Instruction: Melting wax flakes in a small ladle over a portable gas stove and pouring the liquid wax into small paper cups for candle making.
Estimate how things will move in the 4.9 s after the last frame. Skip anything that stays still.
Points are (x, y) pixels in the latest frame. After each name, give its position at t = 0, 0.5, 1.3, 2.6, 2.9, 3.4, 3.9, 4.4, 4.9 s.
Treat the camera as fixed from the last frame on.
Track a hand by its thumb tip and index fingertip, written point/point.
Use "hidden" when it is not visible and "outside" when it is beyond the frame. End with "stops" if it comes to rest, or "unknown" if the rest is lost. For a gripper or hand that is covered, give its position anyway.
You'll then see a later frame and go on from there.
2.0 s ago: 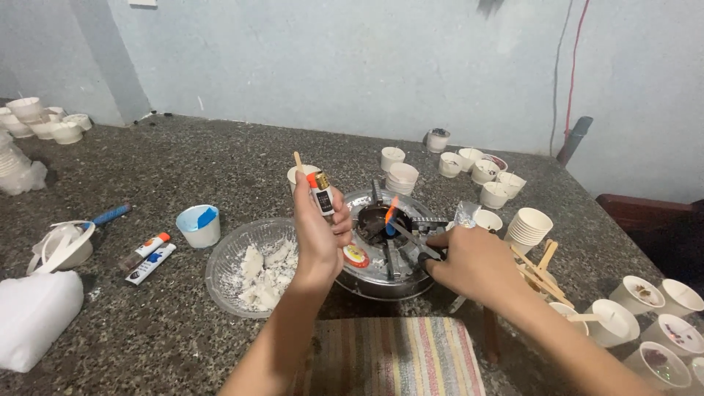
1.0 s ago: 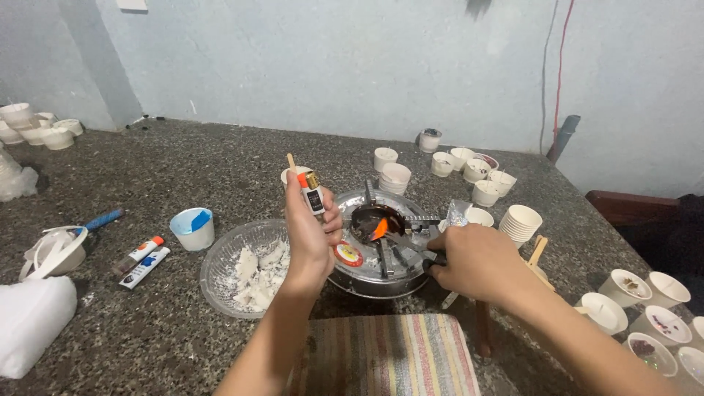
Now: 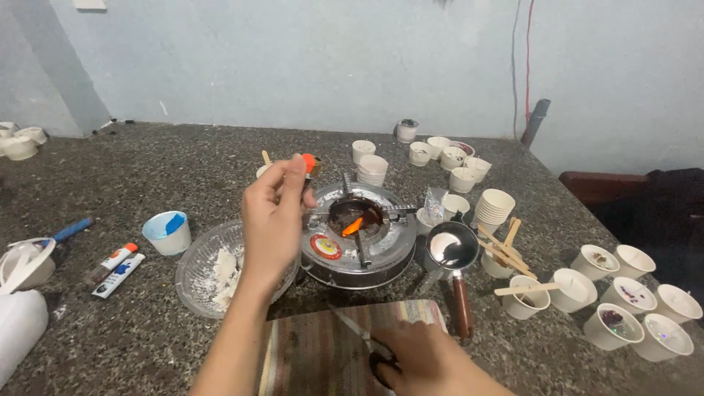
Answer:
lighter with orange cap: (307, 176) (338, 312) (310, 330) stops
paper cup with wooden stick across the top: (526, 298) (526, 298) (526, 298) (526, 298) (526, 298) (526, 298) (528, 301) (475, 332) (427, 338)
left hand: (299, 161)/(320, 177) (347, 311)/(331, 331) (326, 352)/(297, 297) (276, 319)/(285, 327) (297, 313)/(289, 319) (339, 270)/(338, 259) (332, 275)/(333, 265) (332, 283)/(333, 273) (311, 289)/(330, 283)
right hand: (381, 372)/(381, 362) (382, 376)/(385, 319) (361, 358)/(392, 299) (417, 317)/(411, 318) (446, 315)/(446, 300) (512, 315)/(565, 288) (508, 305)/(561, 272) (441, 359)/(503, 282) (435, 336)/(454, 291)

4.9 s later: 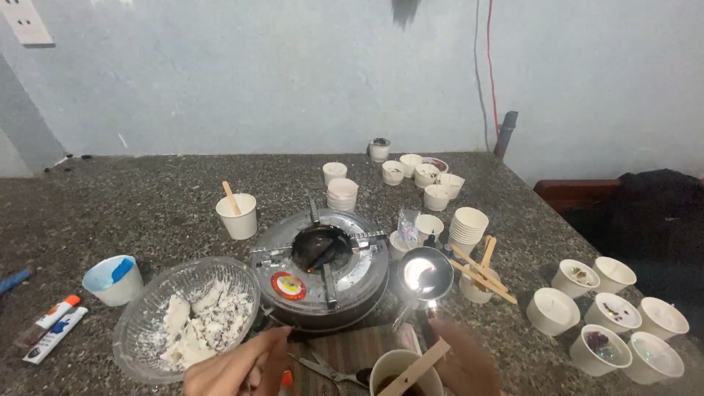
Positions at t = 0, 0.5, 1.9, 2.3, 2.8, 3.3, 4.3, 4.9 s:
paper cup with wooden stick across the top: (406, 378) (403, 381) (515, 328) stops
small metal ladle with wooden handle: (425, 276) (425, 276) (425, 276) (425, 276) (426, 265) (361, 216) (324, 244) (325, 242)
metal spoon: (406, 310) (406, 310) (406, 310) (406, 310) (418, 294) (353, 238) (312, 246) (315, 246)
left hand: (265, 341)/(287, 332) (261, 349)/(286, 332) (291, 354)/(294, 338) (319, 354)/(332, 316) (394, 368)/(405, 304) (353, 245)/(360, 234) (297, 244)/(311, 239) (303, 247)/(319, 253)
right hand: (415, 375)/(433, 322) (419, 377)/(430, 330) (494, 350)/(543, 296) (427, 345)/(448, 334) (442, 315)/(448, 336) (387, 269)/(385, 284) (356, 283)/(354, 281) (356, 284)/(355, 283)

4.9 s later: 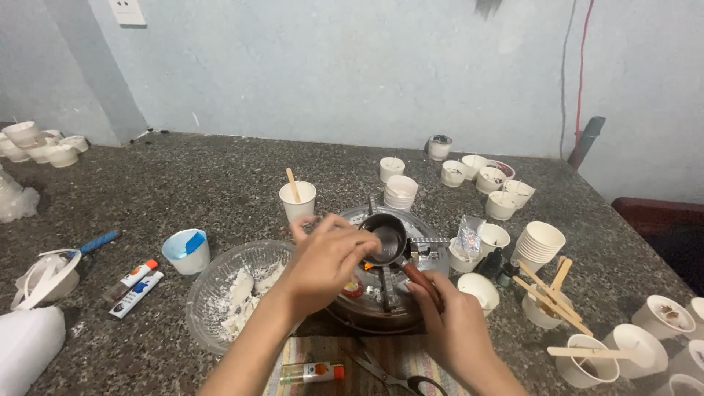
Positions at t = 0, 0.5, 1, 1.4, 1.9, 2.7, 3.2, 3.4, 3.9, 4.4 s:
metal spoon: (377, 244) (376, 244) (288, 218) (258, 233) (223, 280) (251, 277) (243, 304) (246, 316) (253, 328) (254, 313)
clear plastic bowl of wax flakes: (244, 296) (244, 296) (244, 296) (244, 296) (244, 296) (244, 296) (243, 315) (241, 327) stops
left hand: (369, 245)/(381, 252) (366, 246)/(379, 249) (249, 178)/(274, 198) (240, 193)/(255, 218) (230, 217)/(228, 254) (252, 231)/(252, 263) (256, 252)/(248, 283) (261, 268)/(252, 299) (263, 281)/(256, 310) (260, 264)/(256, 288)
right hand: (414, 288)/(412, 286) (414, 288)/(411, 284) (419, 290)/(409, 286) (421, 283)/(409, 282) stops

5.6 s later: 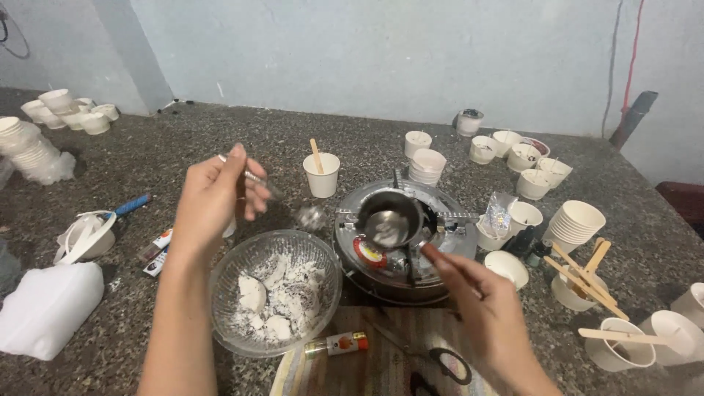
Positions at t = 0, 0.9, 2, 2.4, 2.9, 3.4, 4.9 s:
small metal ladle with wooden handle: (389, 221) (412, 214) stops
metal spoon: (280, 198) (264, 264) (265, 271) (271, 260) (284, 216) (400, 198) (414, 205)
left hand: (244, 152)/(267, 180) (278, 220)/(270, 251) (272, 228)/(268, 253) (267, 212)/(268, 236) (262, 176)/(274, 194) (390, 168)/(395, 183) (415, 187)/(418, 187)
right hand: (445, 271)/(427, 258) (453, 254)/(444, 248) (453, 255)/(444, 250) (454, 255)/(445, 250) (451, 257)/(439, 252) (446, 262)/(431, 257) (447, 256)/(427, 252)

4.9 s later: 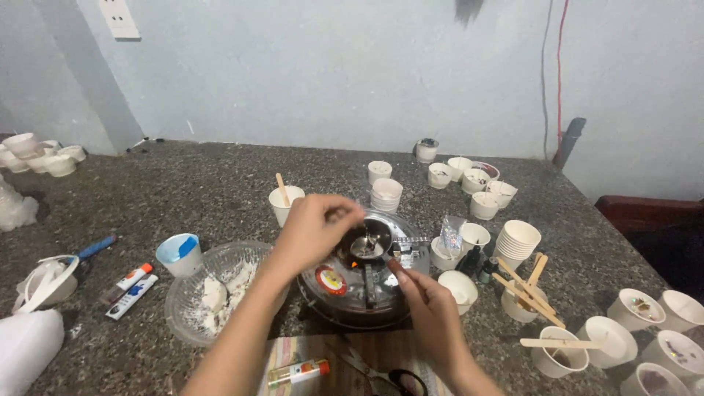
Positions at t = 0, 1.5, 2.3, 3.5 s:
metal spoon: (366, 232) (349, 230) (360, 231) (351, 229)
left hand: (365, 216)/(369, 215) (359, 205)/(347, 230) (371, 213)/(370, 229) (359, 206)/(345, 231)

